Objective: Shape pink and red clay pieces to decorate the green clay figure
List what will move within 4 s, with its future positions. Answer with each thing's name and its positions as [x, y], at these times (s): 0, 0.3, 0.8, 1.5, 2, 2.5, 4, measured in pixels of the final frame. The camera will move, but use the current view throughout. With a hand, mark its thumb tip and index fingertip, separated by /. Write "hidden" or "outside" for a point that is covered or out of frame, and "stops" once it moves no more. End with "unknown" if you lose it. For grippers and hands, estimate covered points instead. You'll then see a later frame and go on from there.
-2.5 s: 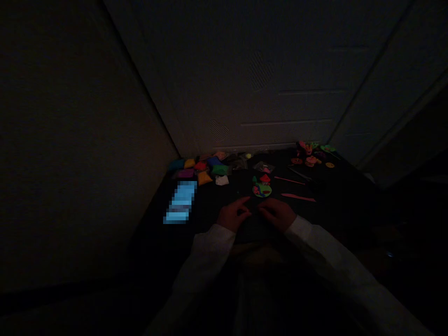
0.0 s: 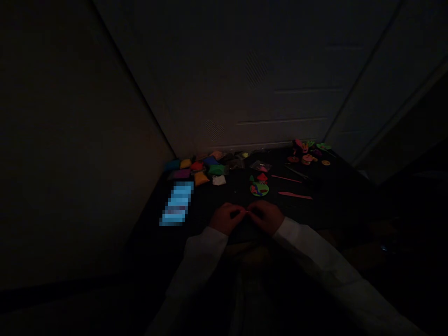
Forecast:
tiny pink clay ball: [247, 212] [246, 211] [262, 207] [265, 197] [260, 206] [255, 208] [260, 215]
small pinch of pink clay: [244, 212] [242, 211] [230, 200] [230, 199] [226, 197] hidden hidden
left hand: [245, 213]/[246, 212] [245, 212]/[246, 211] [230, 202]/[230, 199] [232, 200]/[232, 198] [225, 198]/[226, 196] [223, 203]/[223, 194] [222, 204]/[220, 197]
right hand: [250, 214]/[247, 211] [249, 214]/[248, 212] [264, 209]/[264, 205] [266, 201]/[263, 198] [261, 208]/[258, 205] [266, 219]/[256, 208] [260, 213]/[262, 213]

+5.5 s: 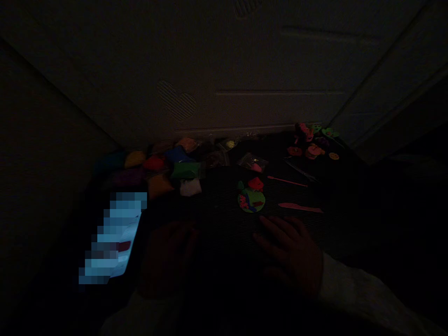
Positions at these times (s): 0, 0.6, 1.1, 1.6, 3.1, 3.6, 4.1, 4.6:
tiny pink clay ball: hidden [269, 241] [266, 249] [262, 259] [262, 243] [259, 243] [259, 248] [259, 255]
small pinch of pink clay: hidden hidden hidden hidden hidden [204, 233] [212, 236] [222, 239]
left hand: [195, 235]/[193, 224] [200, 233]/[199, 227] [201, 232]/[200, 227] [201, 232]/[200, 227] [202, 234]/[201, 227] [203, 234]/[201, 227] [201, 234]/[200, 226] [223, 244]/[218, 233]
right hand: [268, 269]/[256, 235] [272, 264]/[263, 232] [270, 280]/[259, 243] [269, 294]/[257, 252] [273, 253]/[262, 233] [259, 242]/[255, 234] [263, 257]/[253, 239] [263, 254]/[257, 239]

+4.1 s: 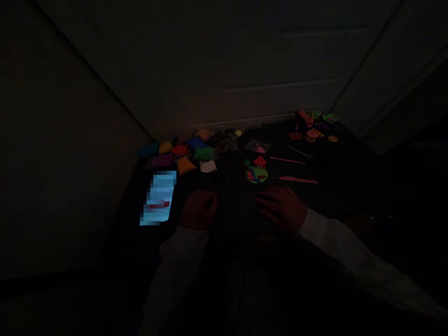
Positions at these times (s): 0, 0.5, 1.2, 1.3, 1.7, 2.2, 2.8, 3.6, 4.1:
small pinch of pink clay: [225, 198] [232, 198] [247, 205] [248, 206] [246, 208] [234, 199] [229, 199] [221, 189] [222, 192]
left hand: [216, 198]/[216, 193] [233, 199]/[229, 195] [246, 208]/[247, 205] [247, 209]/[247, 207] [247, 209]/[242, 203] [235, 199]/[229, 195] [228, 198]/[224, 196] [220, 188]/[217, 185] [221, 192]/[219, 188]
right hand: [264, 212]/[257, 201] [263, 206]/[259, 197] [253, 213]/[250, 206] [253, 213]/[250, 206] [252, 215]/[250, 208] [260, 226]/[257, 223] [270, 199]/[274, 198] [268, 190]/[264, 192] [269, 190]/[264, 189]

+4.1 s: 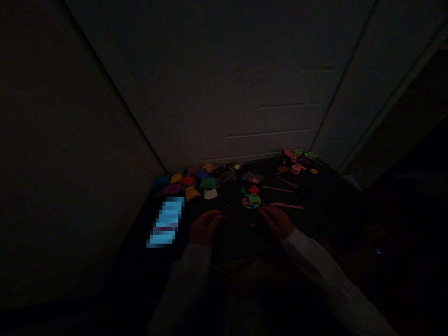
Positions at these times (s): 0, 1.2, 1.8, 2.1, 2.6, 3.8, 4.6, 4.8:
tiny pink clay ball: [253, 225] [253, 225] [253, 225] [253, 225] [243, 229] hidden hidden hidden
right hand: [261, 213]/[257, 213] [258, 219]/[258, 217] [260, 218]/[258, 215] [260, 221]/[263, 219] [243, 230]/[243, 226] [247, 238]/[242, 226] [247, 236]/[242, 229] [246, 233]/[242, 226]

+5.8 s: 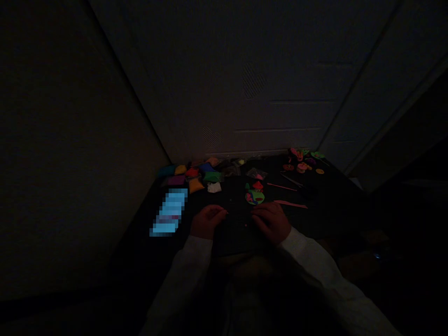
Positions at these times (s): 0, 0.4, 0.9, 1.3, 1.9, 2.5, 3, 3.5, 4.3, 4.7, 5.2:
tiny pink clay ball: hidden hidden hidden [239, 221] [255, 221] stops
small pinch of pink clay: [226, 212] [228, 213] [231, 218] [237, 218] [226, 218] hidden hidden hidden hidden hidden hidden
left hand: [226, 211]/[223, 210] [227, 211]/[223, 205] [230, 212]/[225, 208] [239, 216]/[233, 210] [228, 209]/[224, 209] [218, 206]/[213, 206] [218, 208]/[216, 207] [225, 211]/[220, 208] [224, 211]/[221, 210] [225, 212]/[223, 209] [221, 208]/[220, 206]
right hand: [256, 219]/[252, 213] [257, 218]/[253, 213] [244, 225]/[244, 216] [243, 224]/[242, 220] [261, 219]/[261, 221] [268, 205]/[269, 201] [268, 205]/[267, 206] [264, 208]/[268, 210] [269, 203]/[267, 211] [269, 204]/[265, 207] [269, 204]/[264, 203]

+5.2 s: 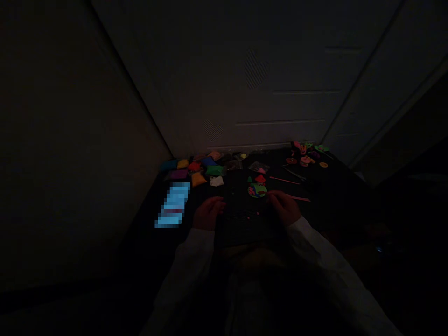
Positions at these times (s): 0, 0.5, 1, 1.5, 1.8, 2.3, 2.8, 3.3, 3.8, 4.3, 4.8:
left hand: [223, 201]/[222, 199] [226, 204]/[220, 203] [226, 204]/[224, 201] [226, 205]/[226, 202] [227, 205]/[228, 204] [227, 205]/[227, 198] [250, 220]/[250, 215] [240, 215]/[242, 212] [241, 216]/[243, 212] [231, 209]/[233, 201] [226, 205]/[227, 203]
right hand: [271, 197]/[266, 196] [268, 200]/[268, 200] [267, 201]/[264, 197] [264, 207]/[263, 204] [263, 211]/[260, 208] [267, 217]/[262, 207] [268, 216]/[262, 208] [260, 217]/[257, 211] [252, 216]/[251, 215] [254, 217]/[251, 210] [268, 206]/[265, 202]

